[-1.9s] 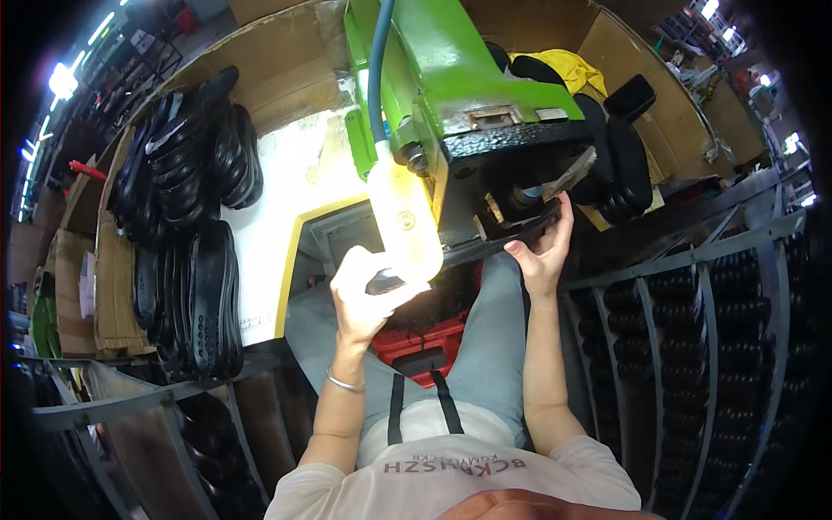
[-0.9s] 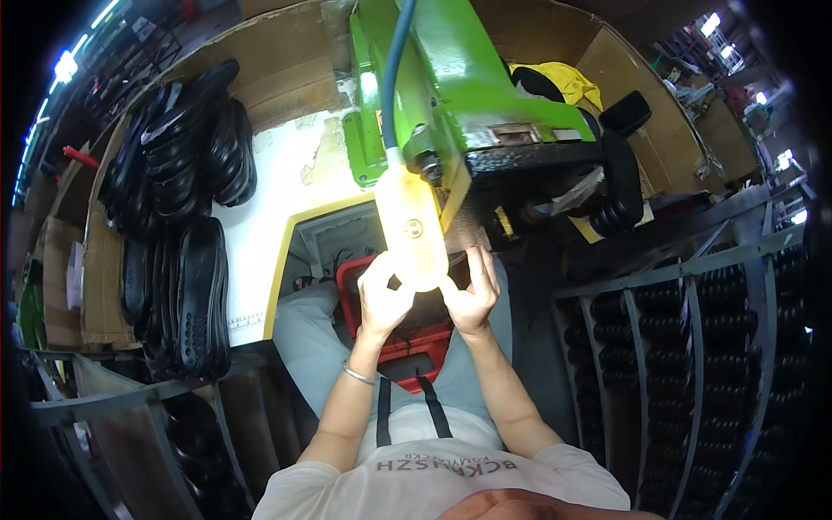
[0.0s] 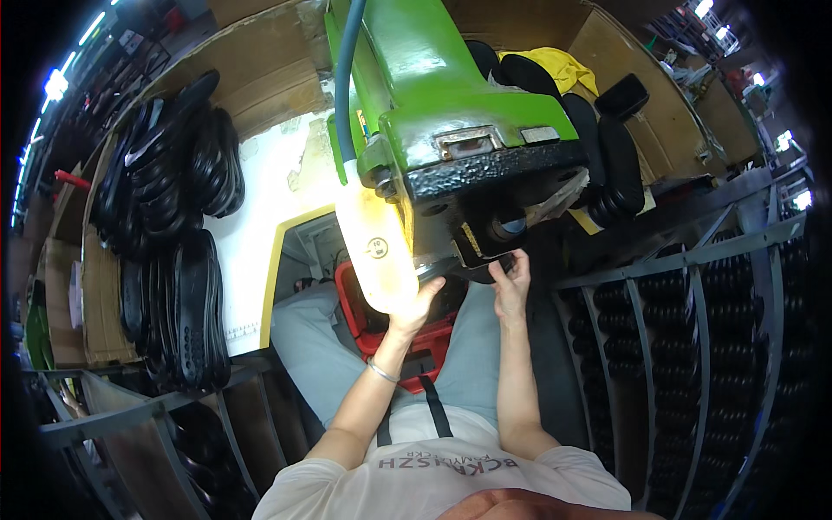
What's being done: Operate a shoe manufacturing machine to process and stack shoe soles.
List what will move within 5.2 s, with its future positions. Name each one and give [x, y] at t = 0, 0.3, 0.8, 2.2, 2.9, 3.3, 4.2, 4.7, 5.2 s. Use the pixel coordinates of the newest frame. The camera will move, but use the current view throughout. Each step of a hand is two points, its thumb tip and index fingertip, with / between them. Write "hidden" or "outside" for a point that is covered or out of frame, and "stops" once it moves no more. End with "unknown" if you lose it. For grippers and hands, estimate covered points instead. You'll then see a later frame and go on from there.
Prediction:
black rubber shoe sole: [452, 265] [459, 261] [403, 285] [465, 262] [540, 281] [593, 136] stops
black rubber shoe sole: [199, 307] [199, 307] [199, 307] [199, 307] [199, 307] [199, 307] [259, 335] [462, 265] [402, 275]
left hand: [434, 278]/[416, 272] [413, 285]/[392, 266] [327, 323]/[306, 315] [412, 300]/[383, 271] [456, 371]/[458, 364] [223, 352]/[193, 337] [234, 389]/[228, 393] [424, 314]/[400, 278] [361, 310]/[332, 286]
right hand: [491, 263]/[506, 246] [513, 254]/[539, 232] [455, 278]/[487, 241] [527, 246]/[560, 228] [527, 315]/[543, 268] [603, 159]/[601, 141] [436, 306]/[443, 251] [514, 251]/[558, 207] [462, 257]/[501, 213]

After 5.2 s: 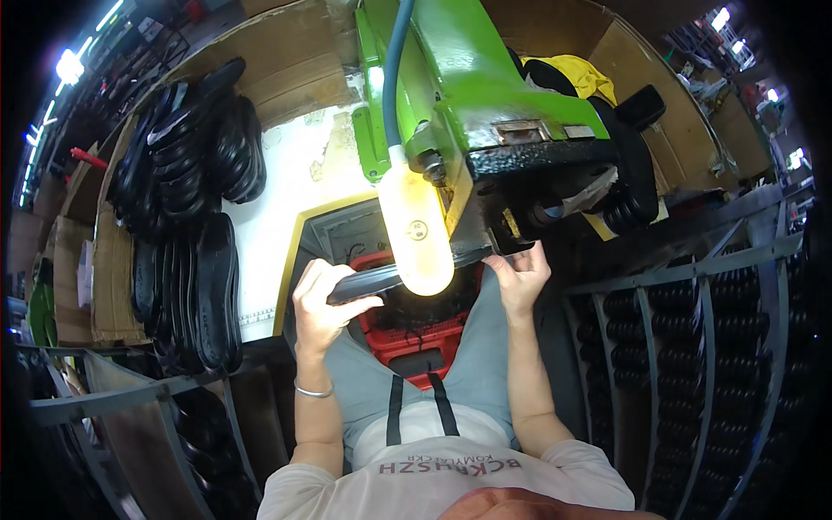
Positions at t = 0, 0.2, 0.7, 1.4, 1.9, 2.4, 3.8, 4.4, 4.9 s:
black rubber shoe sole: [422, 269] [404, 272] [452, 257] [477, 258] [437, 267] [424, 270] [450, 270] [475, 260] [468, 299]
left hand: [380, 301]/[352, 275] [357, 308]/[331, 284] [426, 276]/[417, 256] [451, 271]/[434, 258] [351, 287]/[329, 273] [387, 289]/[375, 271] [405, 312]/[376, 281] [409, 292]/[383, 265] [436, 366]/[434, 352]
right hand: [482, 255]/[521, 214] [458, 263]/[493, 228] [447, 267]/[476, 238] [518, 261]/[538, 242] [501, 269]/[538, 231] [444, 275]/[474, 242] [511, 261]/[540, 230] [526, 255]/[568, 230] [470, 336]/[491, 286]

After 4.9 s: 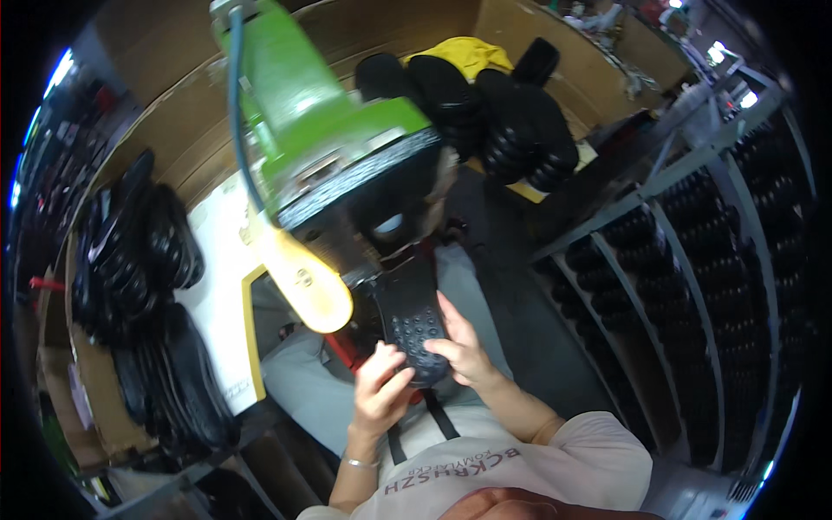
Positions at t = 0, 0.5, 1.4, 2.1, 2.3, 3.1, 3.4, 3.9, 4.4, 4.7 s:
black rubber shoe sole: [410, 312] [563, 125] [546, 123] stops
black rubber shoe sole: [195, 374] [195, 374] [200, 389] [434, 255] [409, 268] [371, 300] [392, 277] [407, 278] [397, 278] [362, 306]
left hand: [410, 381]/[400, 370] [239, 421]/[203, 398] [201, 445]/[205, 447] [389, 311]/[359, 285] [363, 320]/[332, 298] [352, 323]/[336, 312] [385, 295]/[370, 280] [395, 291]/[372, 284] [340, 324]/[313, 313] [295, 359]/[281, 355]
right hand: [430, 343]/[437, 288] [587, 144]/[593, 122] [403, 330]/[397, 303] [467, 251]/[519, 192] [449, 251]/[489, 192] [376, 293]/[395, 258] [396, 288]/[412, 257] [436, 274]/[443, 254] [448, 258]/[473, 215] [407, 284]/[427, 236]

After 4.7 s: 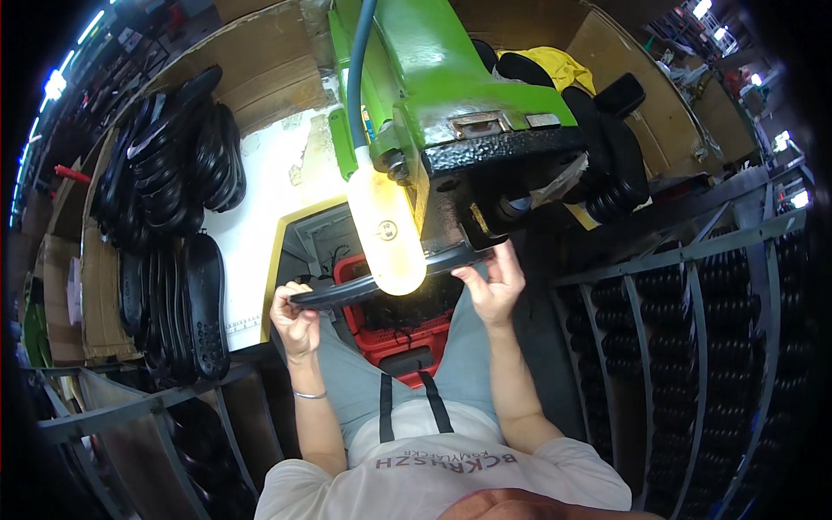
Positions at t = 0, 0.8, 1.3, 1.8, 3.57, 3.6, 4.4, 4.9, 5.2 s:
black rubber shoe sole: [397, 277] [436, 260] [478, 249] [383, 270] hidden hidden hidden hidden hidden
black rubber shoe sole: [204, 304] [204, 304] [204, 304] [204, 304] [203, 298] [211, 291] [444, 256] [375, 274] [398, 266]
left hand: [314, 310]/[299, 303] [436, 274]/[415, 256] [426, 282]/[397, 252] [312, 306]/[298, 282] [228, 375]/[211, 369] [238, 367]/[218, 361] [397, 293]/[366, 262] [317, 310]/[298, 286] [374, 289]/[358, 271]
right hand: [451, 268]/[483, 227] [451, 265]/[453, 242] [541, 235]/[560, 226] [447, 259]/[494, 215] [561, 189]/[572, 176] [558, 207]/[565, 196] [503, 244]/[546, 207] [429, 264]/[482, 222] [417, 263]/[462, 234]

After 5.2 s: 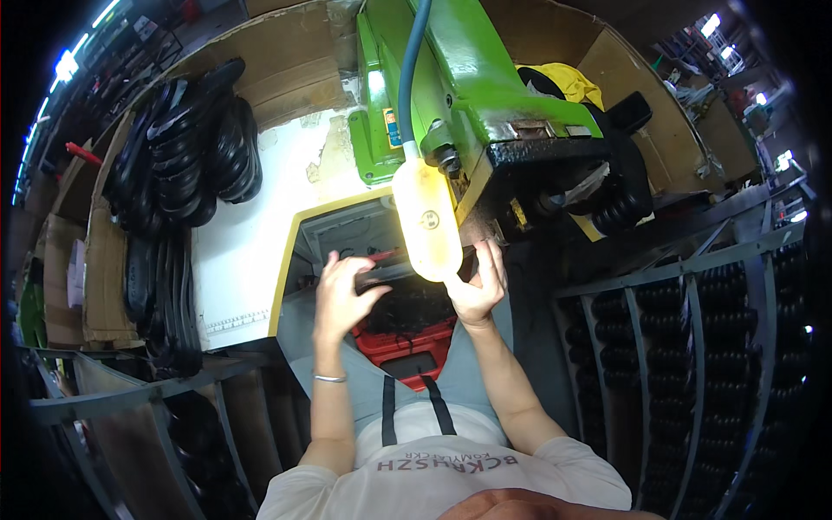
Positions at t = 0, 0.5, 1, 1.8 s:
black rubber shoe sole: [413, 266] [452, 255] [449, 257] [484, 250]
left hand: [386, 289]/[371, 270] [442, 273]/[428, 254] [422, 270]/[411, 255] [437, 275]/[412, 246]
right hand: [431, 265]/[477, 238] [459, 255]/[487, 225] [448, 261]/[467, 240] [525, 248]/[564, 229]

